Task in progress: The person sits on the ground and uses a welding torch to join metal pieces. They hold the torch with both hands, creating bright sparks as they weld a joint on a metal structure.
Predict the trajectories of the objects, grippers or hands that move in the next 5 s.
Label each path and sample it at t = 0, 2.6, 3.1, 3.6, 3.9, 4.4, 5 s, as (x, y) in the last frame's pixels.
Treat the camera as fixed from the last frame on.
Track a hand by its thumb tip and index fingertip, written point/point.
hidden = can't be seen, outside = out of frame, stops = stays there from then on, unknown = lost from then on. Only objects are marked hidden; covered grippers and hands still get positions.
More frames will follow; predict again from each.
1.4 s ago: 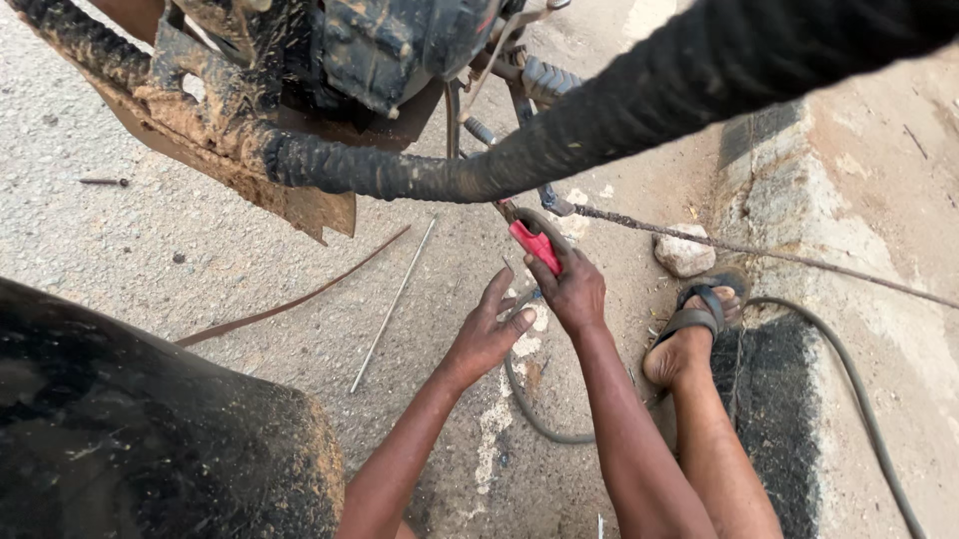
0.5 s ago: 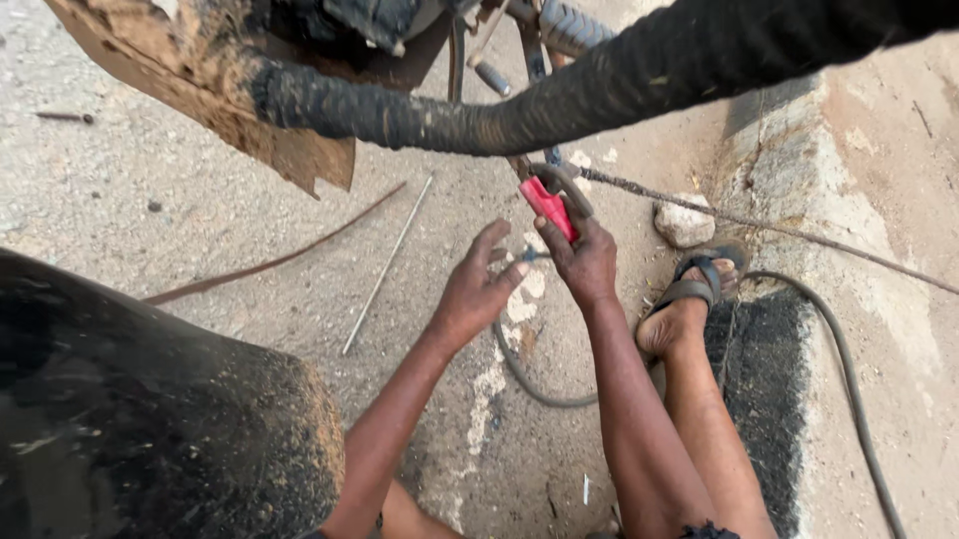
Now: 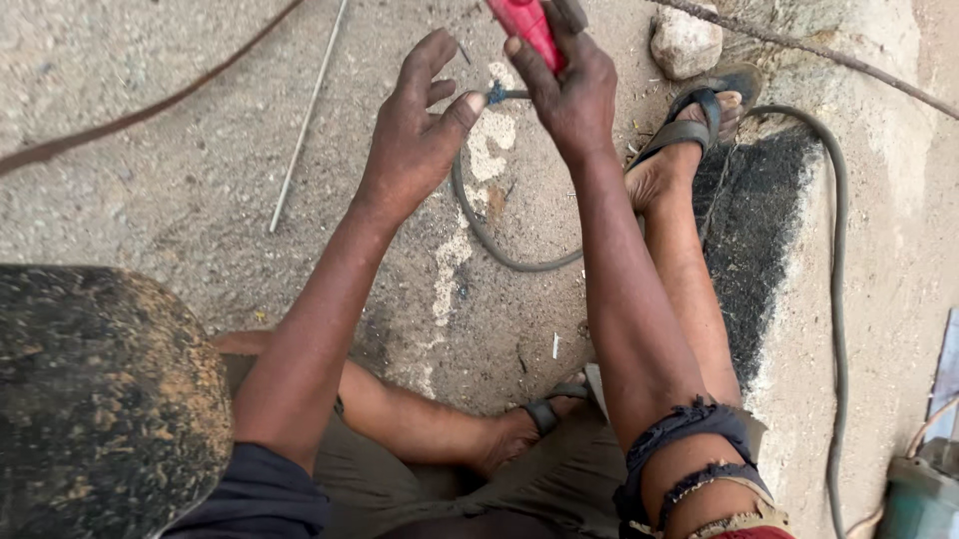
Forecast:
red welding electrode holder: (524, 21) (669, 168) (668, 131) (490, 43) (507, 30) (546, 24) (620, 33)
right hand: (510, 45)/(542, 13) (690, 188)/(664, 165) (641, 162)/(648, 133) (494, 79)/(519, 51) (507, 69)/(536, 31) (543, 62)/(576, 23) (602, 69)/(623, 38)

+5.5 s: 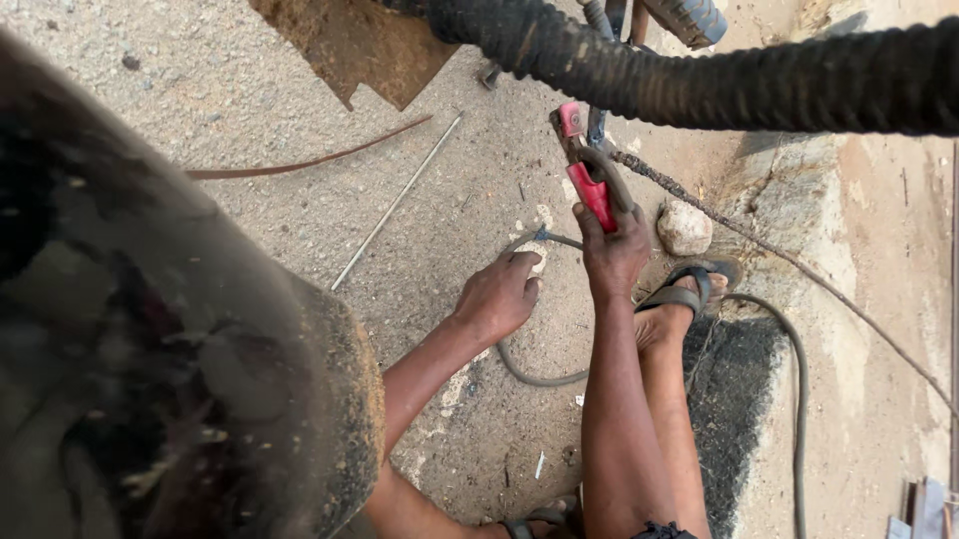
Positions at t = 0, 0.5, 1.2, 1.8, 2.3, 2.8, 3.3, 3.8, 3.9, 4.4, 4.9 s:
red welding electrode holder: (587, 178) (638, 187) (590, 196) (586, 201) (581, 221) (561, 192) (575, 177) (585, 191) (586, 191) (580, 175) (583, 179)
right hand: (576, 207)/(604, 194) (626, 209)/(634, 189) (585, 225)/(611, 202) (596, 233)/(611, 202) (592, 253)/(608, 235) (569, 226)/(585, 192) (579, 212)/(602, 190) (584, 222)/(606, 211) (586, 224)/(608, 213) (580, 210)/(608, 191) (580, 214)/(609, 206)

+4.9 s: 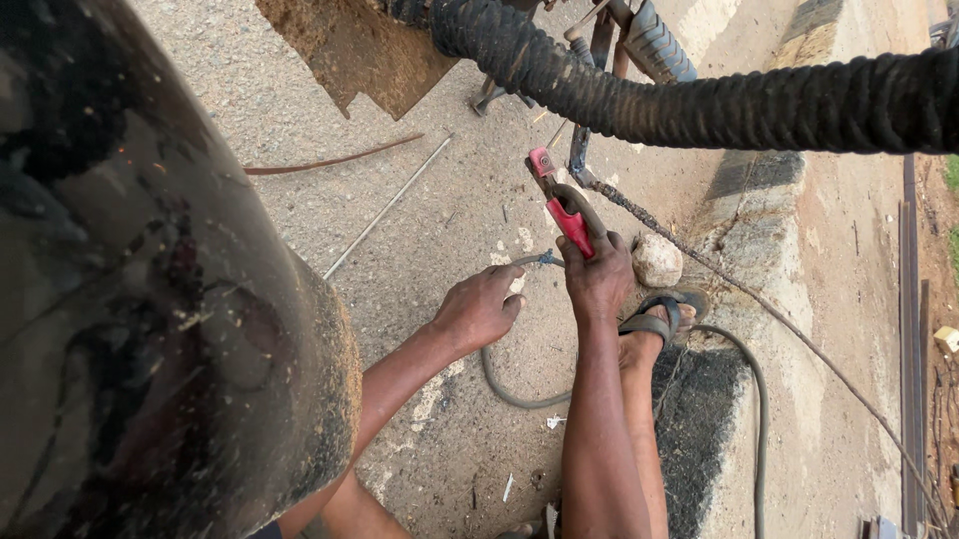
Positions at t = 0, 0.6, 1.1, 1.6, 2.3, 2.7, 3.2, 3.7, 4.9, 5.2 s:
red welding electrode holder: (563, 208) (606, 208) (567, 207) (575, 218) (576, 216) (568, 218) (564, 202) stops
right hand: (559, 242)/(586, 236) (597, 234)/(612, 212) (561, 240)/(585, 235) (569, 247)/(595, 233) (570, 246)/(601, 222) (561, 239)/(586, 220) (557, 228)/(582, 219) (559, 227)/(583, 213) (559, 231)/(582, 215) (560, 229)/(583, 226)

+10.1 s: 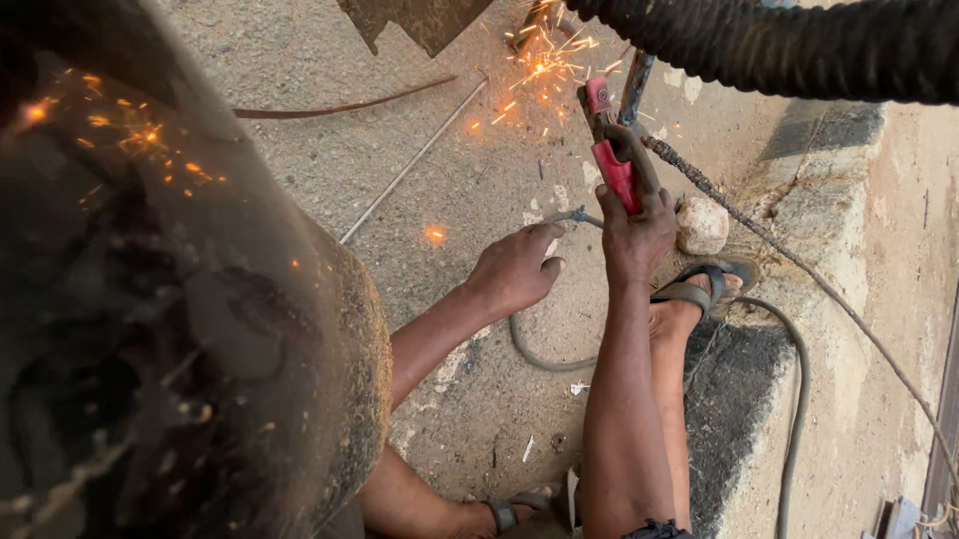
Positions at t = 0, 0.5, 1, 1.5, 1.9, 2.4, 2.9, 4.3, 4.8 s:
right hand: (601, 188)/(633, 175) (600, 195)/(627, 193) (604, 191)/(626, 196) (600, 195)/(632, 181) (601, 193)/(628, 196) (603, 194)/(627, 204) (596, 197)/(629, 192) (590, 197)/(618, 190) (596, 191)/(623, 184)

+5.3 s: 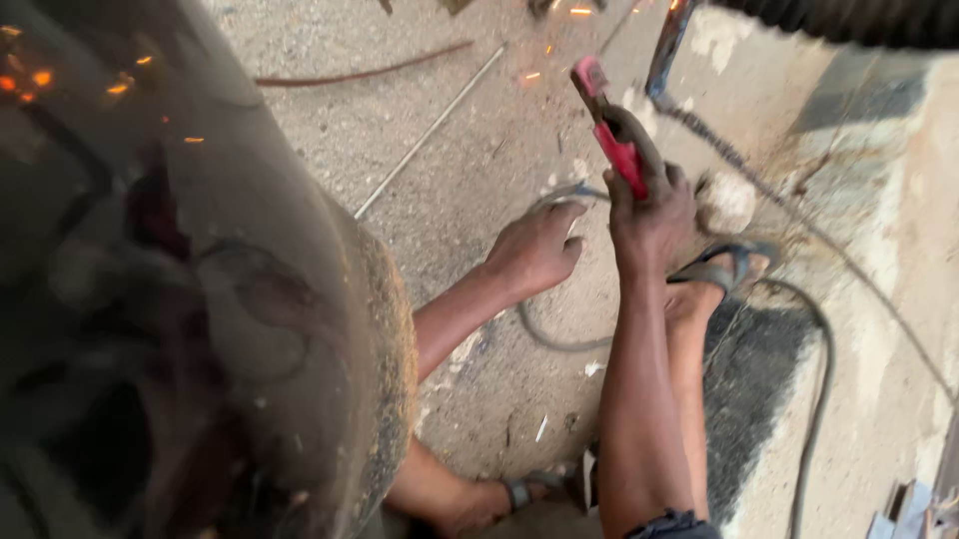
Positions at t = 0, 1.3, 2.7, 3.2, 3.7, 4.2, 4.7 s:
red welding electrode holder: (611, 136) (631, 132) (634, 127) stops
right hand: (609, 173)/(646, 153) (619, 165)/(655, 158) (624, 167)/(647, 175) (621, 163)/(654, 153) (629, 162)/(649, 168) (626, 159)/(663, 135) (627, 159)/(661, 144)

